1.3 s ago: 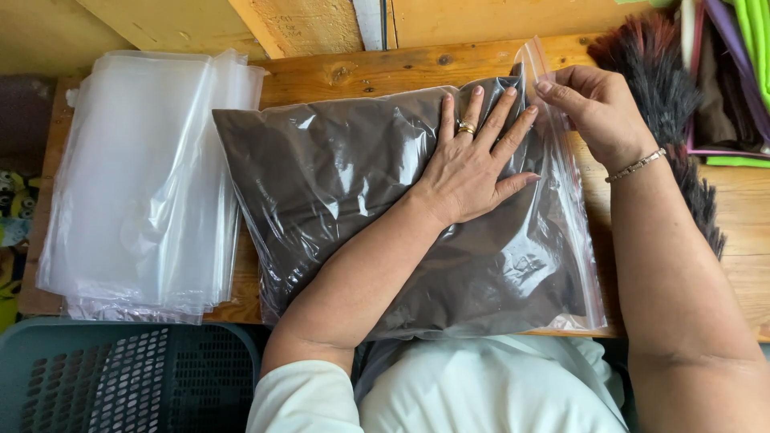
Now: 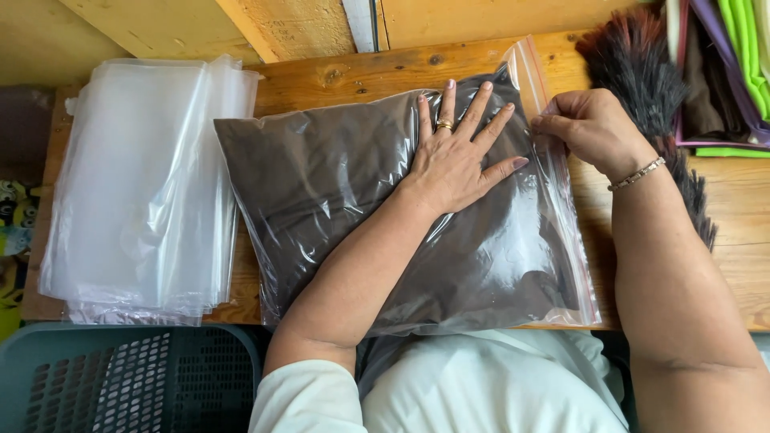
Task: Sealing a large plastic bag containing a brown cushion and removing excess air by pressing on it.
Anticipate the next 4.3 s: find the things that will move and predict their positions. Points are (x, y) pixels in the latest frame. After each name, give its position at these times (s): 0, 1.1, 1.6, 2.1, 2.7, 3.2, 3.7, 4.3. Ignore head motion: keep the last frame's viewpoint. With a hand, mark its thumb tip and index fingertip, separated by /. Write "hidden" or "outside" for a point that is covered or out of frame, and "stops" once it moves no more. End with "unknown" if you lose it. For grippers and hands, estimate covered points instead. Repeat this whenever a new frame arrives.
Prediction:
brown cushion in a clear zip bag: (407, 210) (405, 204) (405, 204) (405, 202) (404, 203) (403, 202) (407, 199) (444, 189)
left hand: (522, 163)/(511, 102) (510, 151)/(493, 93) (505, 148)/(488, 91) (502, 147)/(485, 89) (497, 142)/(480, 87) (497, 142)/(480, 86) (463, 108)/(448, 70) (435, 183)/(401, 124)
right hand: (532, 120)/(540, 139) (523, 119)/(527, 131) (522, 141)/(545, 166) (533, 172)/(552, 193) (548, 185)/(580, 210) (568, 231)/(598, 259) (570, 221)/(597, 237) (625, 144)/(645, 119)

